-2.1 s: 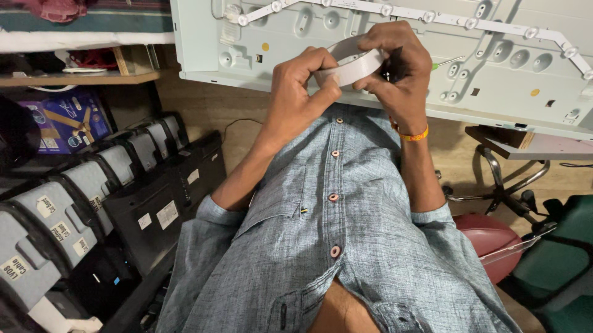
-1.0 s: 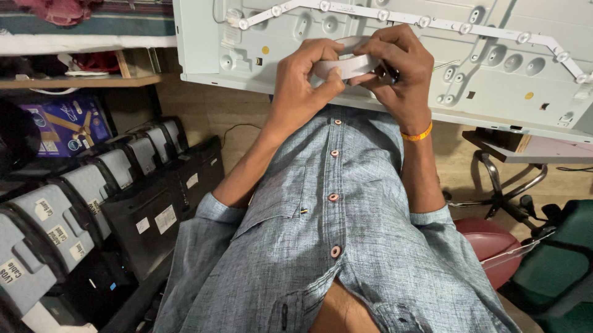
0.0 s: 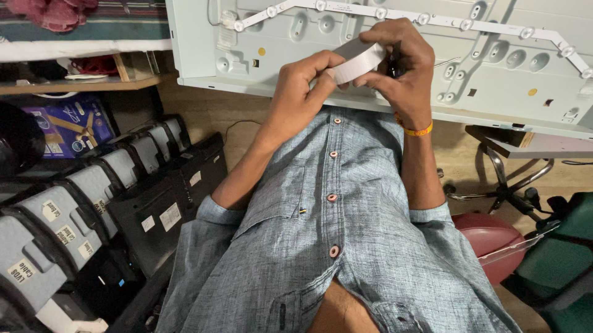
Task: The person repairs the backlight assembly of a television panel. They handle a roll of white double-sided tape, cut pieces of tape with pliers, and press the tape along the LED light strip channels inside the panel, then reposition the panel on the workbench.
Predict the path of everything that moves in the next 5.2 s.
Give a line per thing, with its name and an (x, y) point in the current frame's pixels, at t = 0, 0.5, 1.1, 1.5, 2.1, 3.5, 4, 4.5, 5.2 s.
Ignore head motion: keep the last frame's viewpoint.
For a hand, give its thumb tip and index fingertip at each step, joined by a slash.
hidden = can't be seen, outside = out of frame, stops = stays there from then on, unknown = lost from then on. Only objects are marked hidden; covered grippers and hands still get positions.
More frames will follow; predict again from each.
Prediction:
roll of white double-sided tape: (358, 60) (360, 62) (364, 64) (354, 63) (350, 57) (347, 60) (332, 54) (321, 45) (320, 33)
small black cutting pliers: (391, 67) (392, 64) (402, 61) (391, 74) (385, 77) (384, 72) (378, 69) (365, 75) (375, 71)
left hand: (333, 71)/(348, 68) (334, 80)/(351, 73) (340, 75)/(343, 78) (343, 82)/(346, 64) (336, 82)/(337, 67) (326, 57)/(330, 63) (343, 64)/(336, 66) (340, 72)/(335, 68) (341, 60)/(338, 56)
right hand: (352, 80)/(367, 42) (357, 78)/(371, 32) (363, 81)/(372, 35) (349, 81)/(361, 39) (340, 79)/(355, 44) (342, 81)/(354, 46) (357, 71)/(348, 65) (354, 73)/(350, 66) (355, 61)/(354, 35)

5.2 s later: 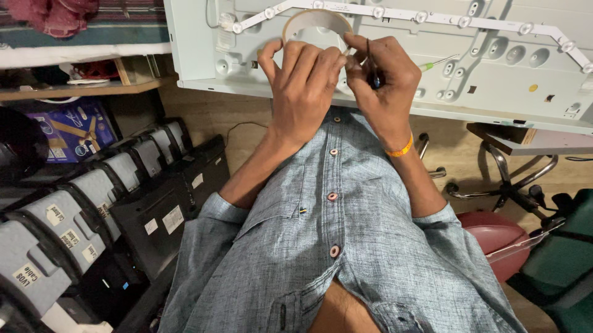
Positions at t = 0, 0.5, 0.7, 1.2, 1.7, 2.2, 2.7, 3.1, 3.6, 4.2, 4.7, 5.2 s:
roll of white double-sided tape: (318, 33) (322, 41) (337, 53) (349, 27) (359, 29) (347, 32) (354, 31) (358, 35) (352, 32) (351, 33) (359, 24) (361, 21)
small black cutting pliers: (373, 70) (376, 64) (387, 60) (382, 60) (380, 76) (379, 68) (378, 77) (375, 83) (378, 72) (378, 71) (394, 63) (389, 62)
left hand: (340, 60)/(336, 56) (343, 69)/(343, 65) (326, 49)/(325, 52) (342, 51)/(331, 38) (335, 51)/(329, 42) (336, 57)/(330, 49) (339, 54)/(331, 41) (335, 54)/(327, 47) (337, 55)/(332, 42) (343, 58)/(334, 51) (356, 50)/(346, 30) (352, 48)/(347, 30)
right hand: (353, 61)/(352, 35) (362, 60)/(359, 51) (356, 60)/(357, 43) (352, 61)/(360, 58) (349, 64)/(357, 56) (350, 66)/(356, 61) (350, 64)/(358, 59) (350, 71)/(355, 61) (350, 66)/(359, 62) (353, 65)/(359, 62) (365, 55)/(368, 52) (361, 55)/(368, 54)

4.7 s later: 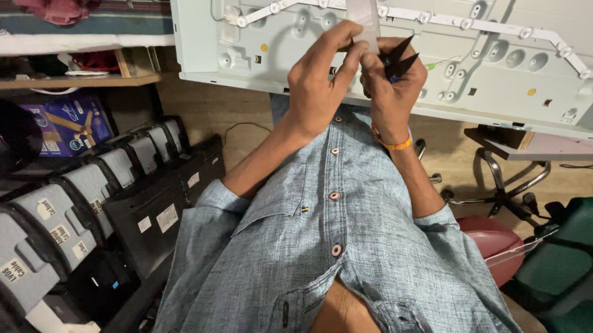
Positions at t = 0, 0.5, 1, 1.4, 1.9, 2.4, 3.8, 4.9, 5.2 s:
roll of white double-sided tape: (363, 22) (365, 19) (370, 21) (371, 18) (367, 19) (359, 54) (358, 42) (343, 68) (340, 73)
small black cutting pliers: (397, 63) (392, 61) (388, 71) (389, 71) (382, 68) (393, 66) (410, 46) (384, 80) (386, 79)
left hand: (360, 48)/(351, 27) (356, 45)/(352, 27) (357, 51)/(361, 29) (361, 52)/(362, 36) (353, 40)/(355, 22) (346, 52)/(346, 43) (331, 9)/(331, 10) (343, 21)/(333, 41) (338, 18)/(323, 46)
right hand: (369, 54)/(371, 51) (364, 53)/(371, 53) (365, 58)/(371, 58) (368, 54)/(375, 57) (361, 52)/(372, 50) (369, 67)/(370, 57) (377, 49)/(377, 31) (370, 61)/(369, 61) (365, 73)/(369, 63)

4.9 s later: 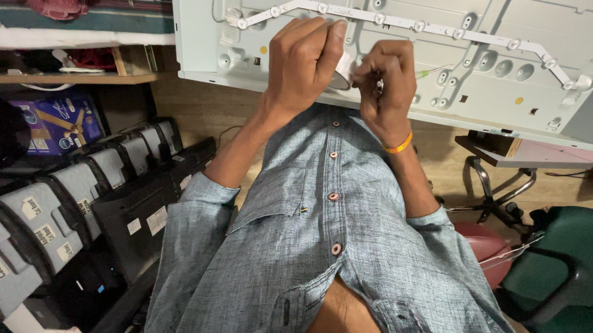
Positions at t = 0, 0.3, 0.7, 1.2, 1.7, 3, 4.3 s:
roll of white double-sided tape: (340, 72) (337, 77) (332, 73) (335, 84) (338, 86) (336, 63) hidden
small black cutting pliers: (380, 85) (382, 84) (376, 81) (376, 101) (380, 111) (368, 80) (356, 87)
left hand: (342, 26)/(331, 46) (337, 23)/(321, 50) (336, 26)/(322, 47) (334, 33)/(325, 65) (343, 29)/(337, 58) (337, 37)/(319, 46) (340, 39)/(322, 52)
right hand: (366, 67)/(366, 66) (361, 78)/(365, 68) (350, 70)/(352, 70) (357, 81)/(361, 83) (362, 91)/(364, 91) (345, 73)/(348, 84) (341, 83)/(353, 71)

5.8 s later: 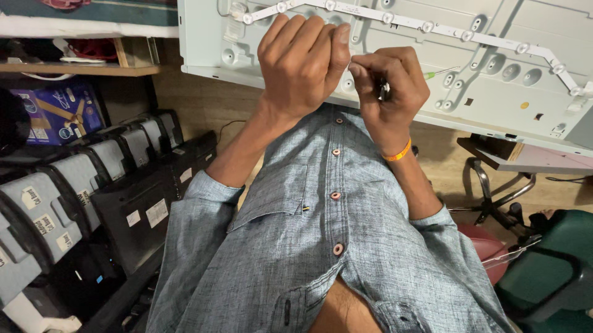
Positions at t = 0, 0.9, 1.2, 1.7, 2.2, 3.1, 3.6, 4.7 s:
roll of white double-sided tape: hidden (346, 67) (341, 59) (348, 58) (340, 56) (341, 69) (340, 64) (312, 49)
small black cutting pliers: (383, 89) (388, 71) (391, 76) (377, 75) (388, 65) (384, 72) (390, 77) (455, 39)
left hand: (344, 27)/(331, 38) (338, 33)/(332, 46) (328, 33)/(322, 44) (338, 34)/(327, 43) (326, 28)/(322, 37) (332, 37)/(325, 45) (323, 37)/(320, 46) (274, 38)/(292, 60)
right hand: (356, 63)/(362, 60) (371, 58)/(365, 66) (356, 64)/(368, 48) (364, 50)/(371, 53) (376, 52)/(369, 50) (363, 68)/(362, 73) (380, 57)/(373, 51) (437, 13)/(439, 22)

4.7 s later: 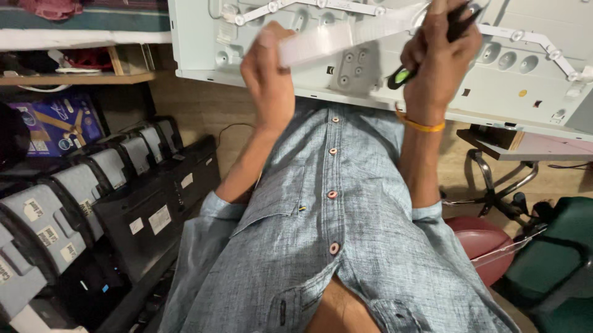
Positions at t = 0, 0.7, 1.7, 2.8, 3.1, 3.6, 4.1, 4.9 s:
roll of white double-sided tape: (306, 46) (375, 11) (333, 138) (334, 153) (333, 147) (312, 107) (314, 93) (320, 98)
small black cutting pliers: (449, 30) (473, 19) (386, 111) (371, 88) (367, 92) (368, 103) (355, 69) (353, 72)
cut piece of white tape: hidden hidden hidden hidden hidden (233, 50) (160, 47) (177, 91)
left hand: (267, 37)/(286, 59) (382, 21)/outside (335, 72)/(327, 71) (351, 68)/(346, 74) (328, 52)/(327, 52) (213, 34)/(229, 48) (140, 34)/(150, 37) (159, 97)/(194, 94)
right hand: (430, 4)/(432, 13) outside/(432, 7) (383, 78)/(364, 67) (372, 90)/(392, 108) (366, 111)/(354, 104) (340, 113)/(351, 103) (337, 81)/(344, 81) (337, 87)/(345, 86)

